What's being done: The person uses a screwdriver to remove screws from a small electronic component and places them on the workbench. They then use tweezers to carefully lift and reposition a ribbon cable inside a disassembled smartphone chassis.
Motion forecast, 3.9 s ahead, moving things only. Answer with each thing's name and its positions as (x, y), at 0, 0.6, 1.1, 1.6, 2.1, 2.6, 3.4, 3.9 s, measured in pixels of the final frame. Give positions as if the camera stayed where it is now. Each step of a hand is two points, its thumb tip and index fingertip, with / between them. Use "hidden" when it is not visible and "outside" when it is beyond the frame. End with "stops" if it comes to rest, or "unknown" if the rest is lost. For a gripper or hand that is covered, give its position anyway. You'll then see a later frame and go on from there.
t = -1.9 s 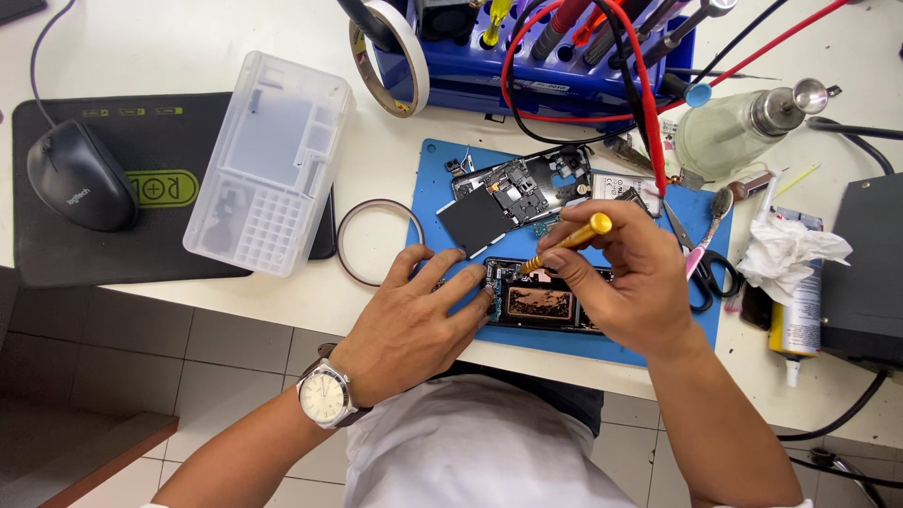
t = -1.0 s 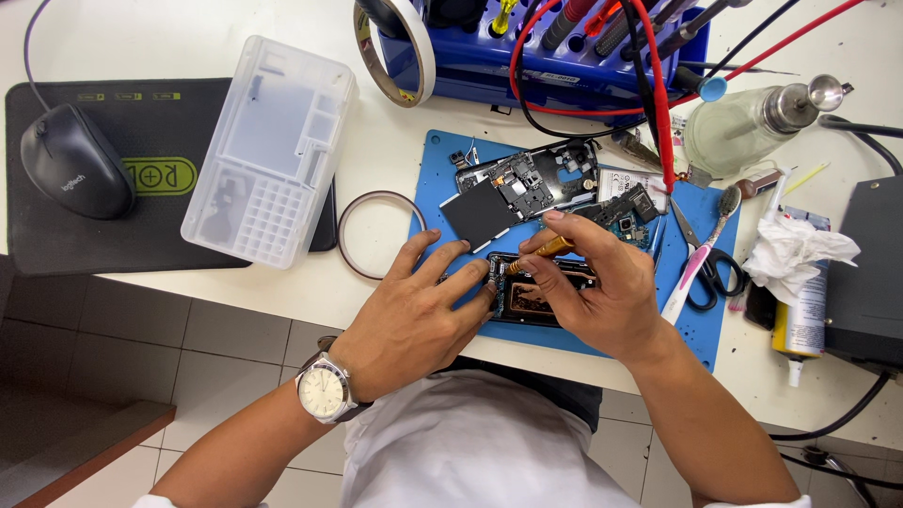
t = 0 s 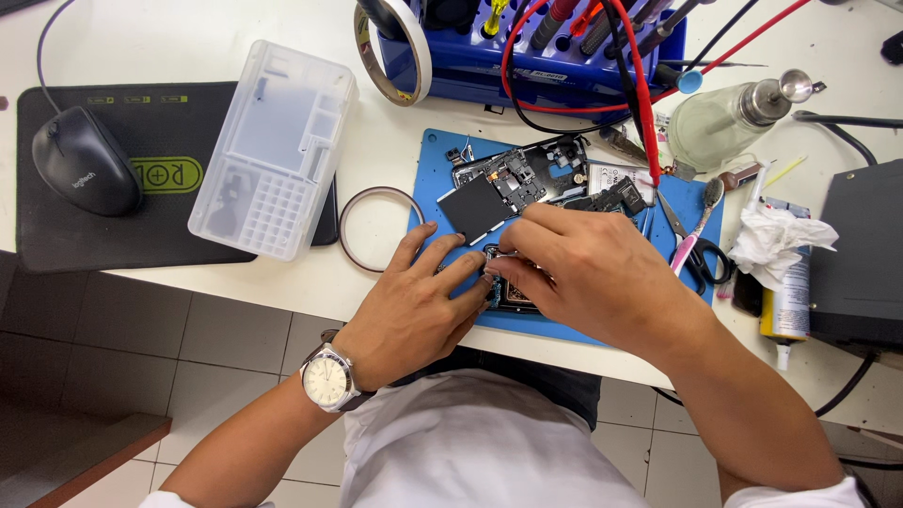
right hand: (494, 260)/(517, 256) (490, 258)/(509, 251) (499, 258)/(517, 262) (517, 274)/(512, 277) (517, 267)/(526, 268) (501, 268)/(527, 272) (508, 269)/(524, 265) (520, 263)/(496, 263)

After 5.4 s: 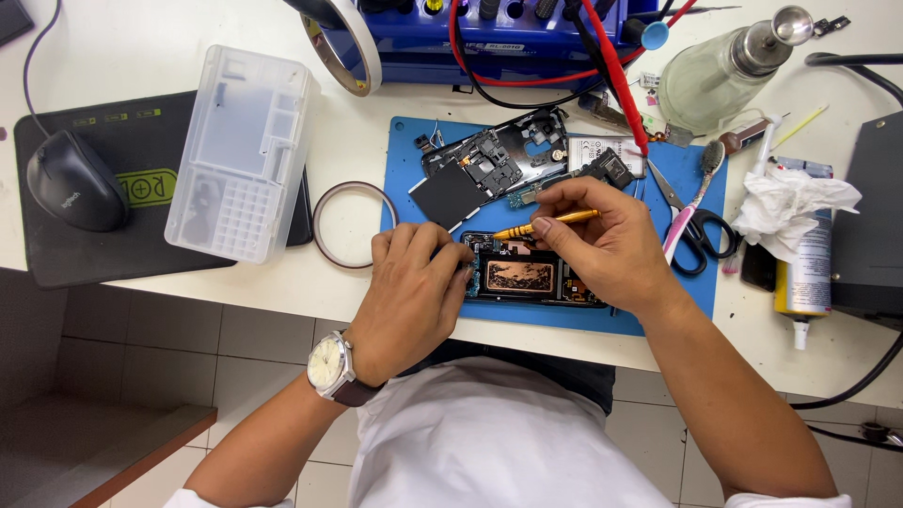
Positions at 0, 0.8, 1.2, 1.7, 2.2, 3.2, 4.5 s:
gold precision screwdriver: (545, 224) (549, 224) (685, 251) (658, 247) (651, 250) (635, 255) (635, 255)
blue metal tweezers: (601, 200) (601, 200) (601, 200) (601, 200) (660, 215) (508, 245) (474, 251)
open smartphone chassis with copper plate: (533, 272) (534, 271) (543, 269) (559, 270) (545, 272) (529, 266) (529, 265)
left hand: (463, 273)/(467, 264) (466, 273)/(468, 269) (518, 272)/(523, 253) (583, 282)/(581, 263) (525, 265)/(526, 242) (463, 289)/(469, 264) (443, 288)/(465, 266)
right hand: (539, 219)/(538, 200) (540, 219)/(542, 199) (671, 245)/(680, 255) (651, 268)/(651, 255) (630, 228)/(651, 234) (525, 269)/(519, 243) (506, 271)/(503, 253)

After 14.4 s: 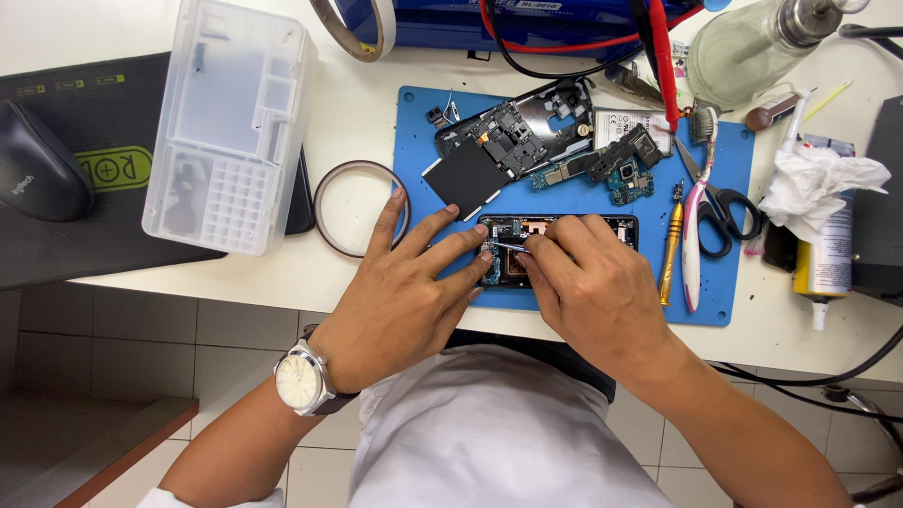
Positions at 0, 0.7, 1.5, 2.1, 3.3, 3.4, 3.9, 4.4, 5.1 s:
blue metal tweezers: (515, 248) (509, 248) (517, 244) (518, 243) (520, 239) (522, 239) (542, 236) (498, 235) (591, 238)
left hand: (478, 287)/(489, 258) (476, 287)/(490, 261) (478, 288)/(490, 259) (476, 289)/(490, 258) (477, 288)/(491, 257) (478, 288)/(490, 257) (487, 267)/(492, 245) (472, 245)/(476, 241) (438, 252)/(436, 225)
right hand: (526, 249)/(534, 246) (526, 245)/(527, 248) (529, 241)/(531, 236) (526, 246)/(529, 229) (533, 236)/(533, 227) (533, 237)/(535, 228) (551, 237)/(561, 230) (513, 226)/(518, 239) (558, 227)/(571, 199)

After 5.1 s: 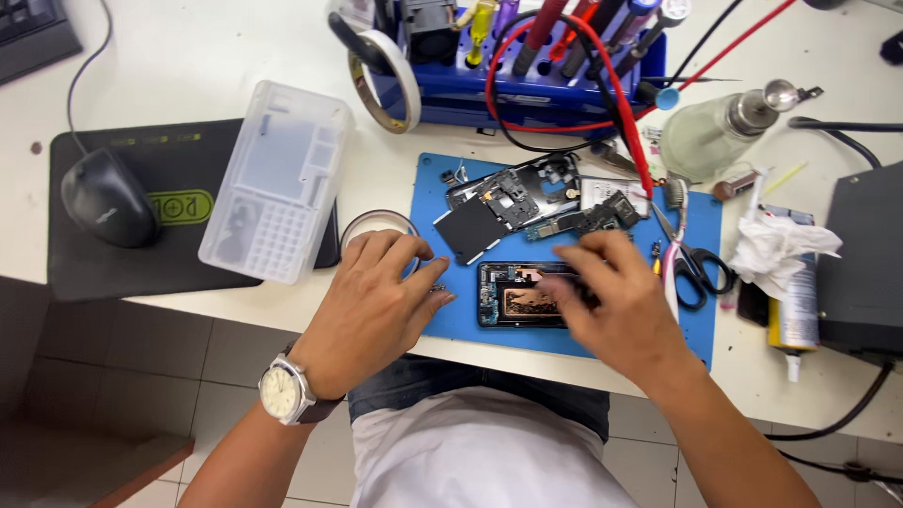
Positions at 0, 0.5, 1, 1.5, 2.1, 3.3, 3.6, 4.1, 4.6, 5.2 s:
blue metal tweezers: (576, 285) (556, 312) (558, 320) (558, 322) (562, 321) (687, 307) (701, 301) (674, 318) (640, 310) hidden
open smartphone chassis with copper plate: (542, 295) (542, 292) (544, 293) (543, 294) (544, 294) (567, 293) (565, 294) (560, 293) (589, 261) (561, 302)
left hand: (443, 291)/(442, 268) (503, 330)/(503, 282) (514, 327)/(510, 278) (516, 324)/(510, 277) (493, 338)/(496, 284) (569, 327)/(579, 294) (549, 337)/(559, 291) (559, 335)/(592, 257) (615, 308)/(578, 208) (478, 282)/(476, 265)
right hand: (547, 274)/(557, 250) (541, 319)/(551, 252) (543, 325)/(549, 267) (546, 329)/(551, 272) (554, 329)/(552, 268) (672, 302)/(673, 262) (686, 302)/(698, 266) (659, 311)/(648, 281) (602, 303)/(603, 295) (560, 267)/(546, 257)

